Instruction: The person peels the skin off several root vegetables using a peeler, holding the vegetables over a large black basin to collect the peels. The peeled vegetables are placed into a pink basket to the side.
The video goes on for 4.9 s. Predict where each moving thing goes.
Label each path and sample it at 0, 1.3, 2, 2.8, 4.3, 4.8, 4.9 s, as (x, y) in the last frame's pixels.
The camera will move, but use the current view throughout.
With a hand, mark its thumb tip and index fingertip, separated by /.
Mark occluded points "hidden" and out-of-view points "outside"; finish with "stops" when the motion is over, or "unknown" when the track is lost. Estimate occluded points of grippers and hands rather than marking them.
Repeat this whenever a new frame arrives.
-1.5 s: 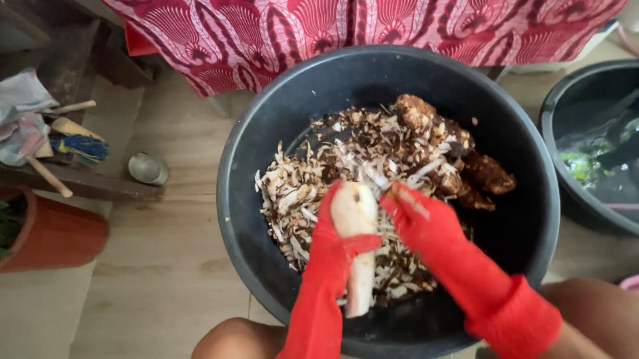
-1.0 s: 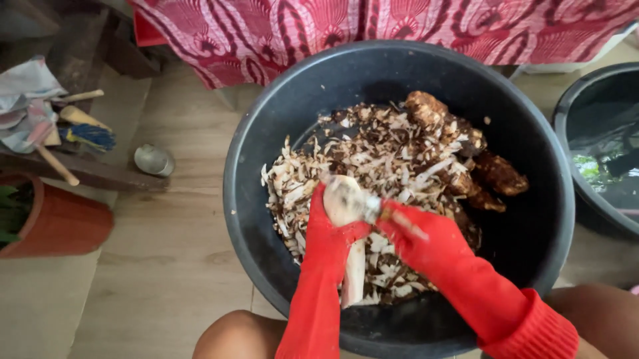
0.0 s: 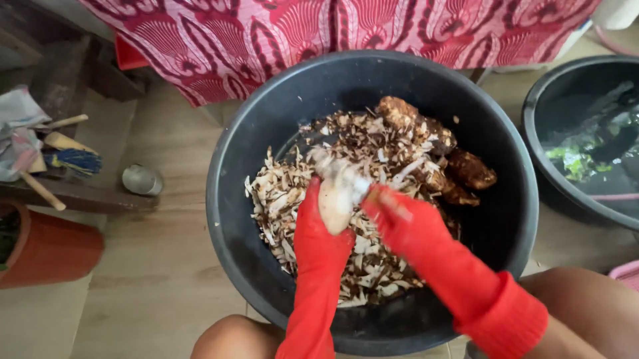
peeled white root vegetable: (336, 207) (300, 221) (293, 247) (399, 173) hidden hidden hidden
yellow-handled peeler: (357, 184) (540, 139) (630, 306) outside hidden (426, 131) (452, 122)
shallow pink plastic basket: (626, 274) (626, 274) outside (601, 270) stops
left hand: (351, 227)/(316, 181) (299, 222)/(282, 204) (331, 227)/(302, 194) (475, 182)/(419, 116) (321, 207)/(297, 176) (376, 187)/(355, 146) (400, 191)/(381, 142)
right hand: (375, 212)/(379, 196) (516, 165)/(509, 162) (618, 311)/(625, 321) (633, 240)/(601, 225) unknown

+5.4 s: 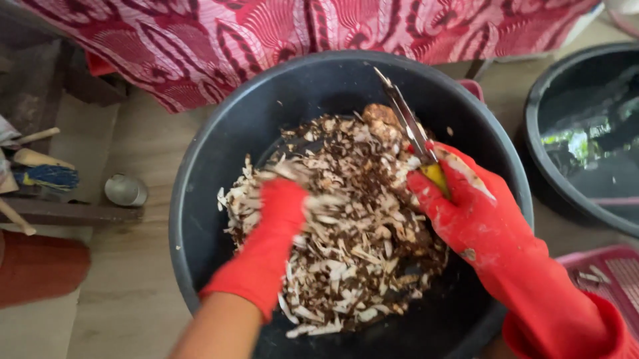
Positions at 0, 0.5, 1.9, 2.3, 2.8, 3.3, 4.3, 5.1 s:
yellow-handled peeler: (424, 155) (412, 163) (418, 185) (465, 116) (457, 125) (458, 130) (465, 118) (341, 206)
long brown root vegetable: (408, 227) (408, 227) (408, 227) (408, 227) (408, 227) (421, 226) (447, 225) (326, 229)
left hand: (296, 190)/(302, 185) (358, 272)/(350, 230) (320, 317)/(319, 288) (368, 211)/(357, 178) (383, 119)/(341, 111) (417, 165)/(399, 146) (457, 244)/(464, 207) (335, 237)/(331, 213)
right hand: (412, 181)/(417, 153) (407, 184)/(400, 157) (410, 194)/(420, 166) (456, 148)/(470, 114) (454, 144)/(456, 123) (454, 149)/(445, 132) (453, 138)/(470, 113) (340, 197)/(337, 199)

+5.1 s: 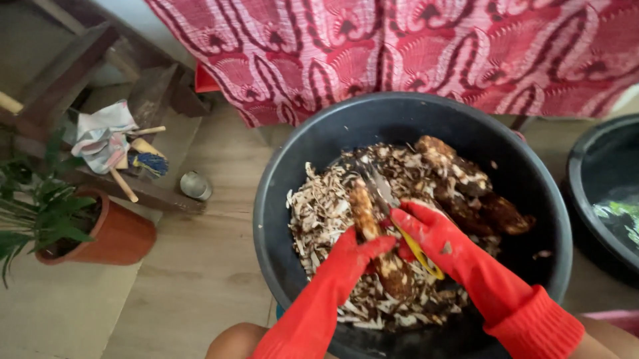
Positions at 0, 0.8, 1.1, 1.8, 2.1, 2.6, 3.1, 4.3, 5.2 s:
yellow-handled peeler: (395, 219) (393, 208) (415, 204) (366, 244) (402, 200) (380, 202) (382, 214) (399, 191) (383, 203)
long brown root vegetable: (377, 239) (350, 251) (347, 247) (354, 240) (363, 254) (354, 253) (358, 238) stops
left hand: (393, 238)/(388, 222) (365, 252)/(359, 223) (352, 230)/(355, 216) (343, 211)/(356, 236) (350, 227)/(366, 230) (345, 223)/(360, 228) (354, 223)/(357, 213) (368, 258)/(362, 213) (366, 247)/(356, 210)
right hand: (397, 210)/(392, 214) (401, 222)/(407, 214) (411, 214)/(418, 197) (383, 255)/(377, 234) (402, 212)/(406, 204) (387, 220)/(390, 213) (400, 229)/(403, 214) (410, 208)/(410, 199) (396, 221)/(400, 206)

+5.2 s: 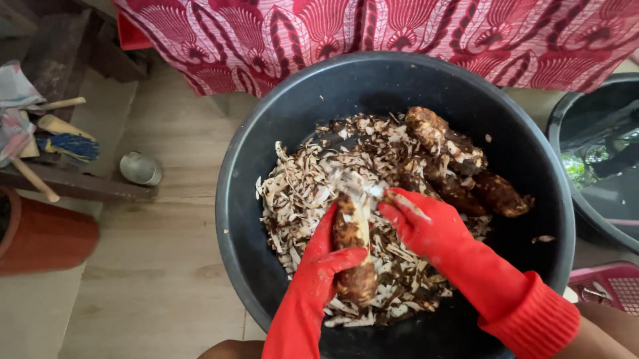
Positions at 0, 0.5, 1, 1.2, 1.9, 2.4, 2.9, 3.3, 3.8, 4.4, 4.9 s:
yellow-handled peeler: (373, 190) (353, 217) (352, 225) (373, 183) (364, 193) (393, 170) (383, 170) (388, 162) (349, 224) (358, 209) (361, 212)
long brown root vegetable: (353, 245) (344, 228) (343, 228) (351, 243) (355, 227) (369, 224) (358, 223) (362, 227) (325, 204) (334, 212) (328, 213)
left hand: (363, 253)/(345, 203) (327, 222)/(355, 227) (325, 218)/(343, 217) (334, 223)/(354, 221) (344, 225)/(337, 211) (352, 229)/(350, 202) (340, 223)/(340, 202) (353, 229)/(351, 206) (311, 213)/(307, 197) (319, 217)/(315, 197) (309, 213)/(321, 200)
right hand: (389, 211)/(391, 193) (371, 240)/(372, 220) (384, 239)/(381, 234) (383, 203)/(387, 197) (376, 214)/(390, 223) (400, 186)/(397, 180) (393, 193)/(395, 184) (395, 190)/(396, 179) (377, 227)/(366, 223) (385, 232)/(373, 216) (374, 229)/(372, 212)

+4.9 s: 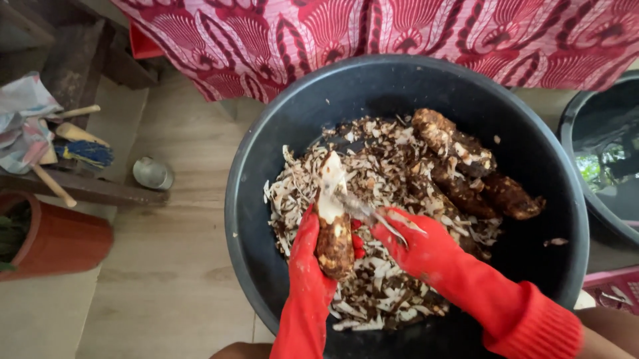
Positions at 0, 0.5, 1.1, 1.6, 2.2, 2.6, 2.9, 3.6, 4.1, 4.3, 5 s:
yellow-handled peeler: (367, 214) (395, 179) (369, 217) (376, 223) (373, 221) (379, 224) (383, 226) (410, 161) (383, 184) (364, 227) (368, 226)
long brown root vegetable: (333, 215) (349, 219) (328, 206) (326, 208) (332, 205) (330, 204) (334, 204) (376, 228) (360, 233) (356, 213) (356, 209)
left hand: (315, 216)/(327, 202) (328, 224)/(338, 203) (315, 216)/(310, 193) (312, 217)/(311, 193) (323, 216)/(312, 190) (319, 213)/(312, 187) (326, 217)/(313, 186) (361, 234)/(360, 204) (376, 255)/(352, 201) (376, 249)/(348, 201) (377, 249)/(359, 225)
right hand: (380, 232)/(379, 214) (398, 203)/(401, 198) (386, 240)/(387, 240) (396, 242)/(401, 241) (386, 238)/(391, 235) (399, 244)/(403, 249) (396, 243)/(407, 252) (418, 189)/(425, 181) (395, 212)/(399, 195) (388, 238)/(394, 233) (380, 244)/(384, 226)

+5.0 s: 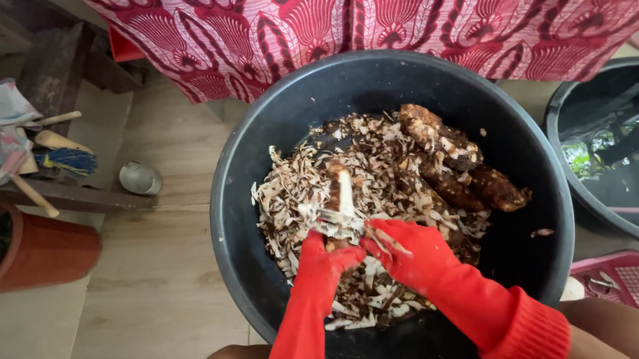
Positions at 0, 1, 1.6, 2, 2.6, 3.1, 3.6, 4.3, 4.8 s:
yellow-handled peeler: (354, 225) (384, 153) (384, 166) (341, 223) (374, 164) (391, 154) (364, 182) (357, 184) (362, 173)
long brown root vegetable: (340, 209) (364, 219) (348, 212) (331, 210) (359, 221) (360, 216) (344, 212) (347, 211) (351, 223)
left hand: (363, 250)/(344, 225) (367, 276)/(355, 212) (357, 252)/(342, 199) (358, 256)/(322, 218) (378, 271)/(344, 201) (382, 270)/(349, 202) (355, 248)/(332, 199) (365, 247)/(334, 193) (361, 264)/(341, 204)
right hand: (367, 244)/(370, 225) (399, 176)/(396, 186) (403, 182)/(397, 184) (382, 235)/(369, 227) (388, 192)/(395, 176) (402, 178)/(407, 179) (386, 201)/(386, 187) (376, 207)/(379, 193) (398, 204)/(388, 189)

